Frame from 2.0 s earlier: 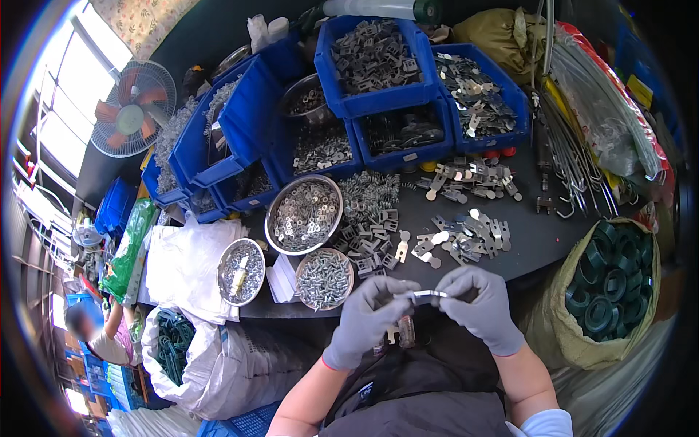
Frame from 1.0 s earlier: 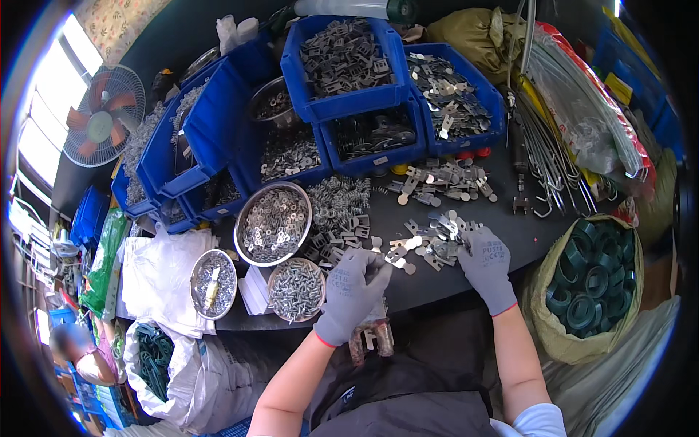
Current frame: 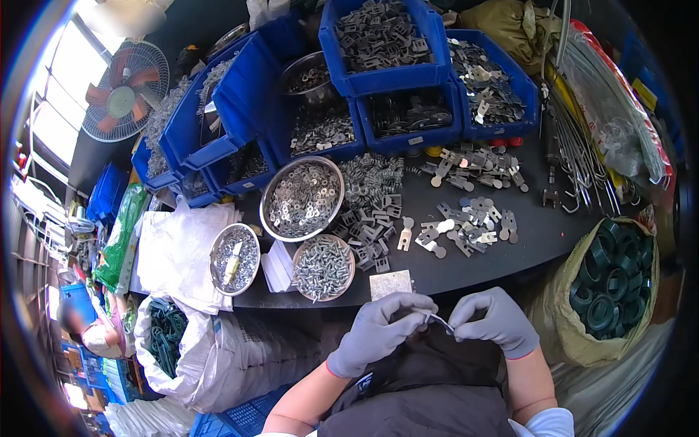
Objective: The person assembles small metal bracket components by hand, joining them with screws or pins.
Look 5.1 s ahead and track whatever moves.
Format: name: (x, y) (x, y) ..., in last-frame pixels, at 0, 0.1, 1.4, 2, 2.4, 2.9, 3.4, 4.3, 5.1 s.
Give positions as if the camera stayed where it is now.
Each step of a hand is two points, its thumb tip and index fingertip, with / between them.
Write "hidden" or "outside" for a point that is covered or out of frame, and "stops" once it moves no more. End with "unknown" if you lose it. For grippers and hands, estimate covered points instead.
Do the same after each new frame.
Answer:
flat forked metal lever: hidden hidden (498, 223) (512, 223) (431, 275) (425, 301) (435, 307) hidden hidden
small slotted metal bracket: hidden hidden (392, 241) (383, 290) (389, 290) (401, 295) (420, 308) hidden hidden
flat forked metal lever: hidden hidden hidden hidden (511, 236) (511, 236) (511, 236) (509, 235) (494, 240)
left hand: (421, 317)/(428, 307) (420, 303)/(427, 293) (393, 247)/(391, 236) (378, 296)/(383, 279) (387, 297)/(392, 281) (398, 298)/(403, 285) (412, 307)/(418, 293) (398, 257)/(415, 230) (411, 250)/(416, 231)
right hand: (458, 332)/(450, 322) (460, 317)/(453, 312) (506, 240)/(501, 225) (516, 231)/(522, 224) (439, 285)/(434, 280) (432, 306)/(430, 300) (441, 307)/(434, 298) (516, 214)/(507, 216) (500, 246)/(497, 247)

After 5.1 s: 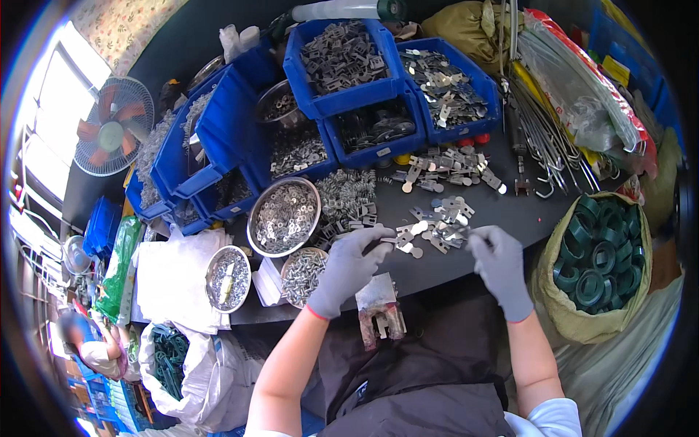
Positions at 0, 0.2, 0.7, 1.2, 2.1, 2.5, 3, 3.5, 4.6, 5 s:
flat forked metal lever: (467, 232) (416, 253) (435, 330) (460, 254) hidden hidden hidden hidden hidden hidden
small slotted metal bracket: (388, 239) (389, 254) (411, 323) (453, 247) hidden hidden hidden hidden hidden hidden
flat forked metal lever: hidden hidden hidden hidden hidden hidden hidden (454, 222) (421, 302) (471, 182)
small slotted metal bracket: hidden hidden hidden hidden hidden (379, 260) (380, 281) (379, 291) (397, 302) hidden
left hand: (389, 251)/(391, 233) (386, 262)/(389, 248) (411, 330)/(414, 316) (391, 301)/(384, 278) (371, 257)/(367, 249) (366, 270)/(373, 255) (368, 278)/(377, 271) (377, 295)/(377, 280) (393, 304)/(400, 291) (386, 256)/(377, 233)
right hand: (474, 237)/(472, 239) (431, 264)/(433, 260) (449, 340)/(439, 331) (471, 259)/(471, 262) (450, 209)/(449, 205) (455, 210)/(453, 203) (450, 223)/(454, 218) (452, 234)/(450, 229) (433, 308)/(425, 292) (465, 182)/(464, 183)

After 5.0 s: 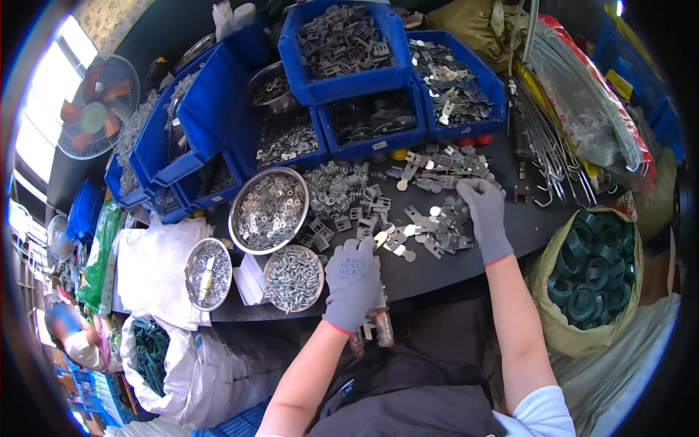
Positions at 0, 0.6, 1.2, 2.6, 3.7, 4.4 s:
flat forked metal lever: hidden (417, 259) (426, 305) hidden hidden hidden
small slotted metal bracket: hidden (382, 270) (407, 301) hidden hidden hidden
left hand: (376, 258)/(368, 233) (376, 275)/(376, 265) (399, 301)/(399, 288) (372, 250)/(374, 238) (391, 218)/(388, 210) (374, 276)/(379, 260)
right hand: (462, 185)/(460, 186) (434, 267)/(437, 266) (440, 308)/(434, 304) (420, 244)/(426, 239) (460, 220)/(459, 206) (414, 279)/(411, 274)

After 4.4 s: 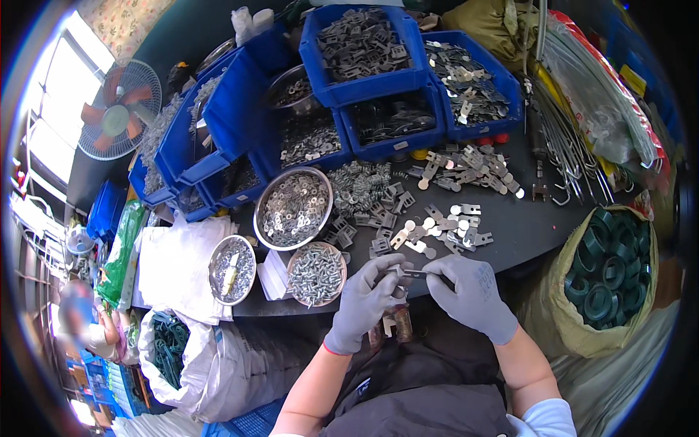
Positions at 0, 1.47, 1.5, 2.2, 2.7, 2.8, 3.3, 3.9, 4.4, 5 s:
flat forked metal lever: (421, 273) (494, 200) (501, 192) hidden hidden hidden hidden hidden hidden hidden
small slotted metal bracket: (395, 271) (477, 193) (485, 187) hidden hidden hidden hidden hidden hidden hidden
flat forked metal lever: hidden hidden hidden (468, 195) (437, 242) (433, 246) (438, 285) (482, 188) hidden hidden
small slotted metal bracket: hidden hidden hidden (385, 237) (397, 243) (401, 247) (413, 285) hidden hidden hidden
flat forked metal lever: hidden hidden hidden hidden hidden hidden hidden hidden (434, 232) (434, 287)
small slotted metal bracket: hidden hidden hidden hidden hidden hidden hidden hidden (395, 253) (406, 285)
left hand: (395, 272)/(401, 257) (393, 254)/(392, 229) (388, 253)/(388, 230) (386, 247)/(381, 236) (393, 247)/(391, 231) (395, 250)/(398, 239) (409, 287)/(412, 275) (411, 257)/(408, 238) (394, 257)/(396, 245) (407, 285)/(410, 274)
right hand: (435, 275)/(432, 271) (489, 209)/(488, 213) (496, 197)/(496, 201) (468, 204)/(468, 196) (437, 244)/(436, 239) (433, 249)/(432, 243) (451, 292)/(449, 288) (481, 199)/(482, 189) (445, 244)/(445, 243) (449, 293)/(446, 293)

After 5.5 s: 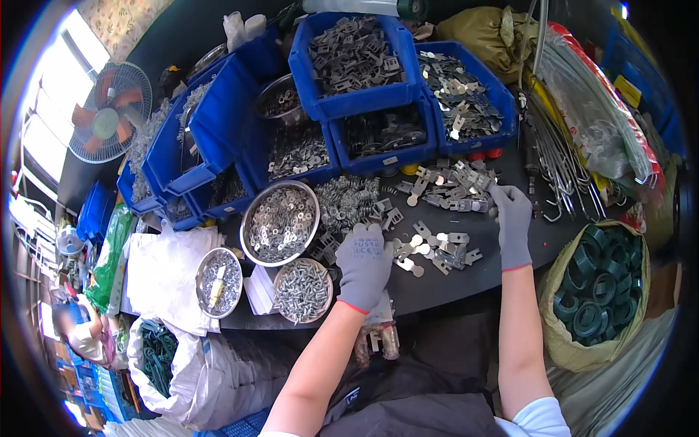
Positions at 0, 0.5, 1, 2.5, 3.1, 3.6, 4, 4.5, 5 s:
flat forked metal lever: hidden (446, 235) (428, 271) hidden hidden hidden hidden hidden hidden
small slotted metal bracket: hidden (367, 240) (387, 278) hidden hidden hidden hidden hidden hidden
flat forked metal lever: hidden hidden hidden (464, 238) (468, 233) (423, 267) (453, 302) hidden hidden
small slotted metal bracket: hidden hidden hidden hidden (377, 248) (400, 267) (442, 301) hidden hidden
left hand: (392, 243)/(377, 232) (370, 245)/(367, 231) (381, 285)/(383, 270) (382, 239)/(382, 217) (369, 249)/(372, 231) (382, 268)/(387, 255) (434, 307)/(441, 293) (402, 236)/(399, 220) (395, 272)/(393, 257)
right hand: (494, 188)/(492, 193) (451, 240)/(449, 233) (423, 276)/(429, 268) (466, 242)/(469, 229) (459, 244)/(463, 232) (436, 273)/(447, 273) (456, 305)/(458, 303) (484, 249)/(492, 244) (486, 270)/(489, 260)

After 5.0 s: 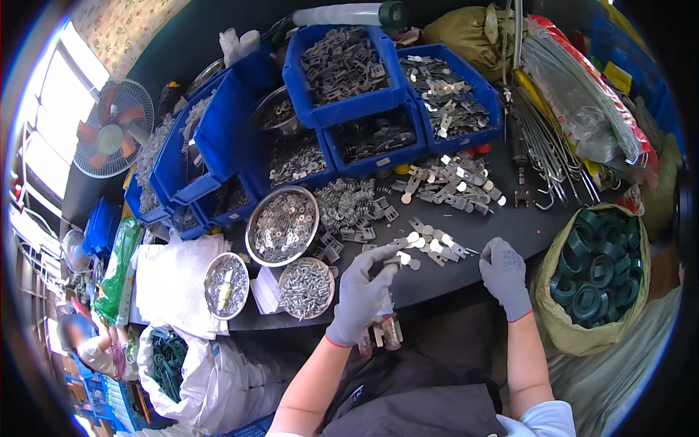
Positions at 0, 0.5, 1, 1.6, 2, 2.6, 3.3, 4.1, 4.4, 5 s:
flat forked metal lever: (474, 252) (406, 297) (426, 299) hidden hidden hidden hidden hidden hidden hidden
small slotted metal bracket: (391, 260) (387, 297) (412, 295) hidden hidden hidden hidden hidden hidden hidden
flat forked metal lever: hidden hidden hidden hidden (449, 236) (415, 282) (484, 179) hidden hidden hidden
small slotted metal bracket: hidden hidden hidden hidden (389, 247) (388, 283) hidden hidden hidden hidden
flat forked metal lever: hidden hidden hidden hidden hidden hidden hidden (413, 255) (404, 274) (424, 279)
small slotted metal bracket: hidden hidden hidden hidden hidden hidden hidden (370, 272) (380, 277) (402, 284)
left hand: (393, 265)/(391, 251) (384, 299)/(384, 285) (408, 298)/(410, 284) (375, 258)/(376, 248) (385, 258)/(386, 242) (379, 283)/(384, 270) (378, 203)/(374, 201) (371, 276)/(365, 264) (381, 285)/(379, 270) (398, 294)/(402, 279)
right hand: (484, 260)/(485, 251) (422, 302)/(419, 296) (435, 305)/(430, 304) (475, 209)/(477, 194) (454, 241)/(454, 232) (432, 288)/(438, 289) (485, 180)/(491, 176) (418, 258)/(425, 251) (410, 279)/(417, 276) (434, 283)/(442, 281)

